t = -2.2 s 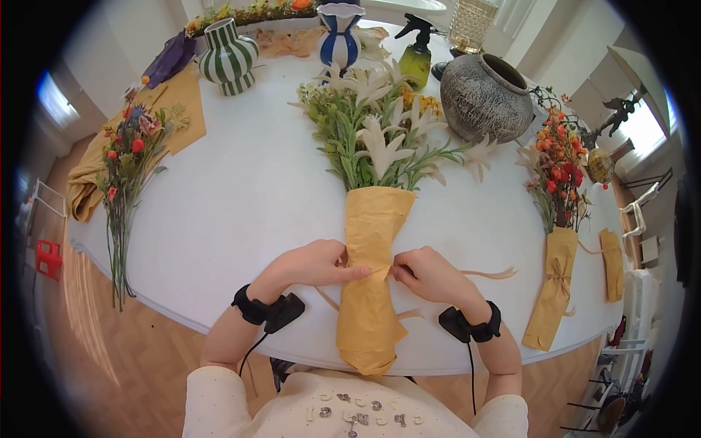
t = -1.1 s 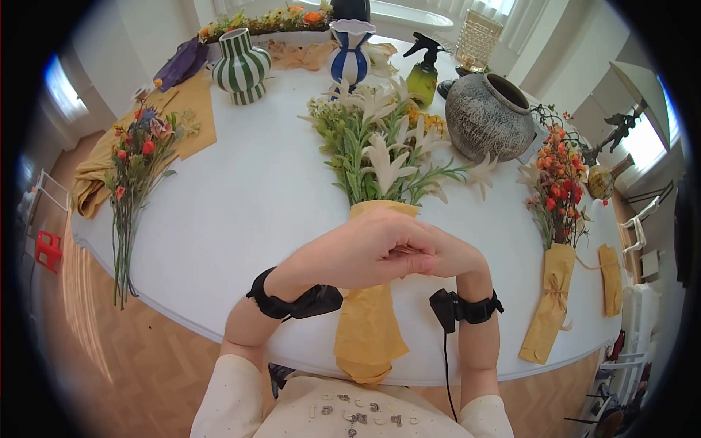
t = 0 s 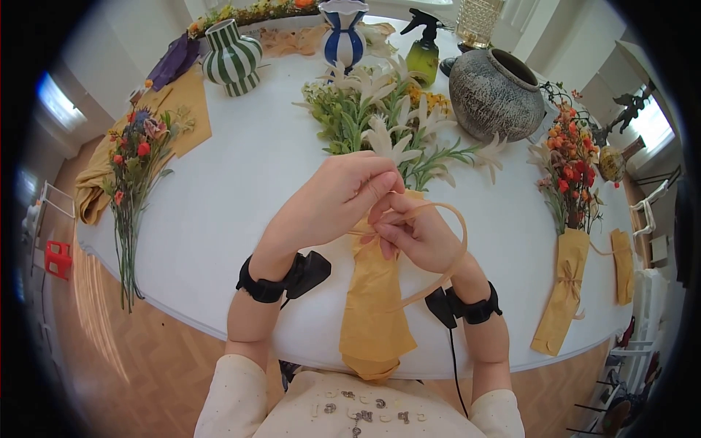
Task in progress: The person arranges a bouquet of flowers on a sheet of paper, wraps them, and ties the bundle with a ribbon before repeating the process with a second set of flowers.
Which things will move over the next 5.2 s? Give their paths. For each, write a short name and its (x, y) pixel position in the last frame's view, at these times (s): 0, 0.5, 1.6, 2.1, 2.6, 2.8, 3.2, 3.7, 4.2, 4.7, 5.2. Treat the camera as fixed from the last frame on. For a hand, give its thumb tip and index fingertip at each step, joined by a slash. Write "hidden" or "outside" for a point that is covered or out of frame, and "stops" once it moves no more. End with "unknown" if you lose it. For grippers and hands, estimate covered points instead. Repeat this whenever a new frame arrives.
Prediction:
tan ribbon: (394, 219) (387, 228) (388, 233) (390, 230) (395, 230) (397, 233) (391, 248) (388, 248) (381, 231) (398, 216) (386, 238)
left hand: (396, 181)/(393, 180) (359, 194)/(333, 204) (368, 208)/(380, 211) (372, 223)/(380, 215) (373, 216)/(370, 219) (381, 207)/(374, 216) (368, 224)/(346, 230) (348, 206)/(318, 207) (363, 249)/(344, 248) (413, 187)/(415, 198) (366, 222)/(343, 229)
right hand: (383, 228)/(375, 225) (384, 229)/(379, 246) (396, 225)/(393, 218) (401, 225)/(399, 219) (408, 228)/(411, 223) (412, 230)/(411, 226) (437, 248)/(436, 248) (416, 280)/(422, 277) (386, 248)/(373, 227) (392, 227)/(390, 247) (391, 232)/(390, 249)

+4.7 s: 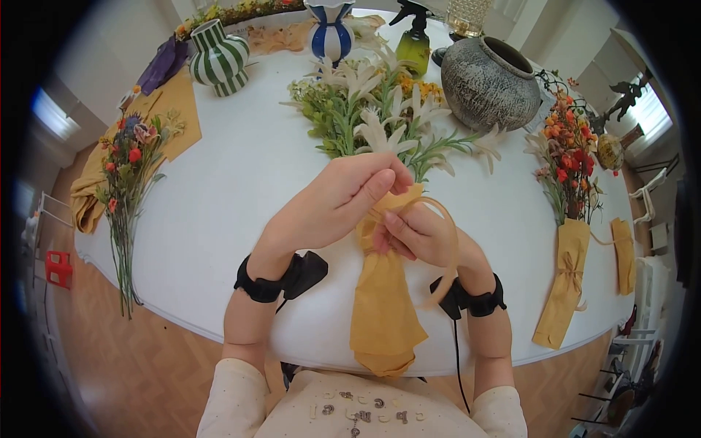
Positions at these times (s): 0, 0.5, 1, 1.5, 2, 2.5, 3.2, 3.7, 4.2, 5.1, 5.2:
white lily bouquet wrapped in yellow paper: (387, 199) (387, 199) (387, 199) (387, 199) (387, 199) (370, 193) (428, 210) (613, 251) (592, 255) (570, 256) (566, 249)
tan ribbon: (389, 214) (377, 238) (385, 242) (388, 233) (403, 239) (564, 300) stops
left hand: (403, 183)/(406, 195) (355, 221)/(333, 229) (378, 219)/(390, 214) (370, 211)/(369, 216) (348, 220)/(339, 221) (365, 167)/(363, 169) (365, 238)/(394, 188) (402, 295)/(462, 234) (412, 275)/(445, 238) (523, 305)/(563, 290) (521, 302)/(559, 282)
right hand: (384, 225)/(383, 245) (383, 231)/(383, 247) (395, 244)/(387, 235) (394, 220)/(408, 217) (421, 232)/(431, 238) (364, 231)/(362, 212) (410, 304)/(404, 265) (577, 295)/(594, 266) (586, 287)/(595, 267) (602, 246)/(602, 225) (595, 237)/(595, 227)

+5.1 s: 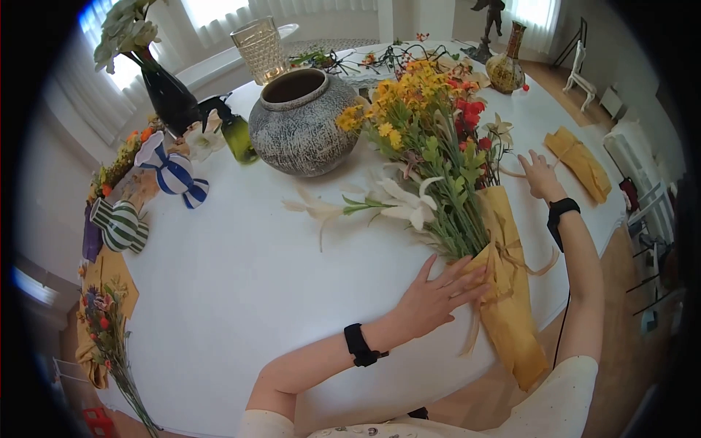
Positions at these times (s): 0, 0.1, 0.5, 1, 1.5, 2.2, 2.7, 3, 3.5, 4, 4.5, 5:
white lily bouquet wrapped in yellow paper: (473, 246) (468, 240) (466, 223) (461, 228) (443, 253) stops
yellow wrapping paper sheet: (579, 163) (579, 163) (575, 159) (572, 158) (576, 113) (286, 277) (188, 335) (203, 359) (213, 357) (222, 400) (216, 396) (243, 350)
tan ribbon: (518, 175) (518, 175) (539, 185) (570, 203) (608, 229) (442, 242) (622, 190) (568, 266) hidden hidden hidden hidden
left hand: (450, 322)/(487, 286) (449, 317)/(482, 277) (445, 284)/(465, 248) (435, 274)/(443, 249) (423, 321)/(429, 283) (229, 362)/(248, 273) (161, 351)/(169, 328) (169, 364)/(177, 349) (186, 374)/(180, 345) (189, 419)/(231, 380) (182, 397)/(201, 373) (182, 363)/(168, 349)
right hand: (540, 181)/(528, 159) (530, 175)/(524, 165) (571, 156)/(576, 144) (570, 159)/(573, 159) (627, 181)/(621, 170) (295, 376)/(288, 316) unknown

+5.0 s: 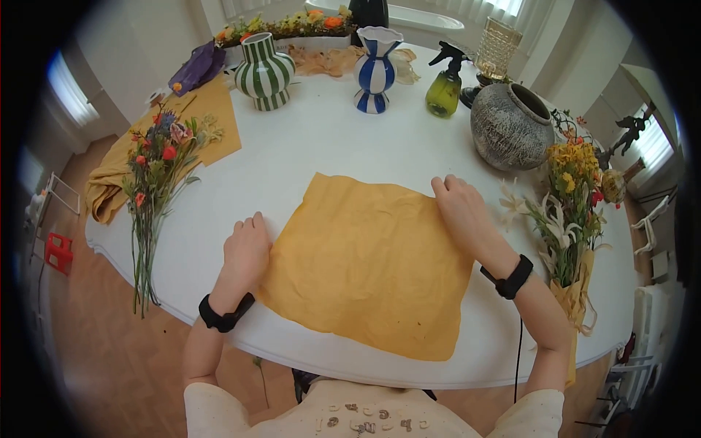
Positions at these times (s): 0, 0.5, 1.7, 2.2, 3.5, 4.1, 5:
yellow wrapping paper sheet: (367, 266) (384, 272) stops
pale green thistle stem: hidden hidden hidden hidden (66, 180) (195, 142) (79, 142)
purple flower stem: hidden hidden hidden hidden (145, 186) (145, 212) (145, 212)
yellow flower stem: hidden hidden hidden (127, 158) (122, 122) (207, 176) (207, 176)
brown branch with red-orange blossoms: (160, 173) (160, 173) (160, 173) (166, 160) (181, 127) (193, 163) (193, 163)
left hand: (276, 245)/(265, 221) (313, 333)/(343, 268) (155, 251)/(129, 229) (135, 199)/(135, 210) (120, 201)/(120, 204) (190, 232)/(184, 235) (99, 166)/(112, 180)
right hand: (432, 208)/(441, 192) (410, 307)/(408, 262) unknown

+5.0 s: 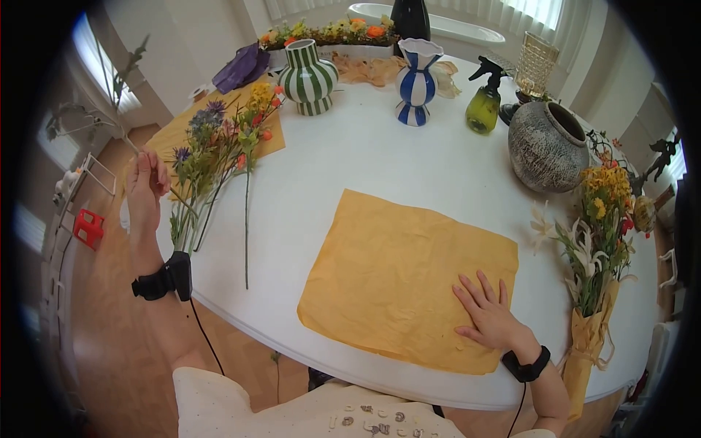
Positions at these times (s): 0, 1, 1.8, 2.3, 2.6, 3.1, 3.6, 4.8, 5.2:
pale green thistle stem: (123, 131) (469, 213) (454, 216) stops
purple flower stem: (182, 203) (182, 203) (182, 203) (171, 210) (160, 194) (287, 200) (467, 216) (434, 228) (430, 231)
left hand: (142, 155)/(154, 169) (470, 248)/(467, 244) (189, 225)/(172, 209) (179, 218)/(176, 220) (169, 197)/(170, 198) (335, 255)/(320, 185) (463, 261)/(462, 224) (408, 243)/(395, 214) (267, 221)/(249, 217)

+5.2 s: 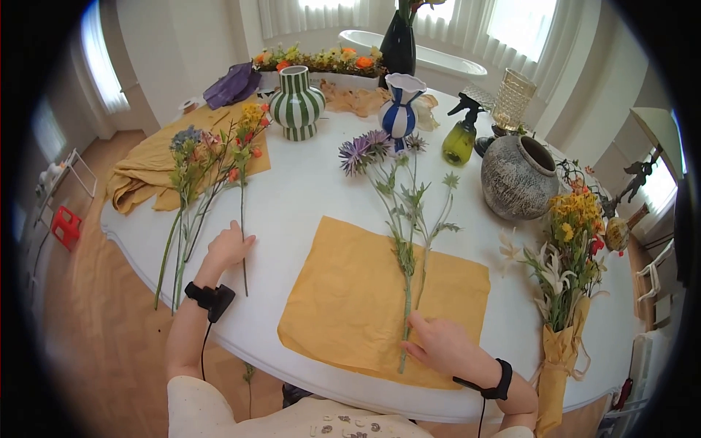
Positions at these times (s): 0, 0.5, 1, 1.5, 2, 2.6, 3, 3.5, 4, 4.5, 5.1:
yellow flower stem: (242, 192) (236, 167) (357, 206) (305, 232) (505, 219) (418, 241) (418, 235) stops
brown branch with red-orange blossoms: (225, 175) (246, 156) (312, 196) (282, 204) (196, 176) (333, 205) (422, 253) (436, 251) stops
pink flower with thick green stem: (182, 206) (182, 206) (182, 206) (182, 206) (182, 206) (182, 206) (182, 206) (180, 207) (178, 179) (190, 178) (203, 160)
blue flower stem with leaves: (186, 186) (186, 186) (186, 186) (186, 186) (186, 186) (186, 186) (186, 186) (186, 186) (192, 159) (236, 195) (236, 195)
left hand: (249, 240)/(232, 235) (242, 182)/(247, 185) (351, 252)/(349, 254) (295, 217)/(287, 212) (200, 166)/(202, 175) (347, 231)/(346, 209) (395, 294)/(403, 250) (167, 249)/(158, 244) (162, 221)/(166, 228) (175, 215)/(171, 219) (249, 233)/(253, 229)
right hand: (406, 344)/(419, 326) (409, 352)/(421, 338) (364, 307)/(361, 306) (329, 331)/(333, 334) (462, 342)/(462, 342) (406, 324)/(413, 316) (398, 329)/(399, 335) (420, 319)/(433, 307) (437, 316)/(447, 307) (434, 326)/(443, 317) (425, 330)/(434, 320)

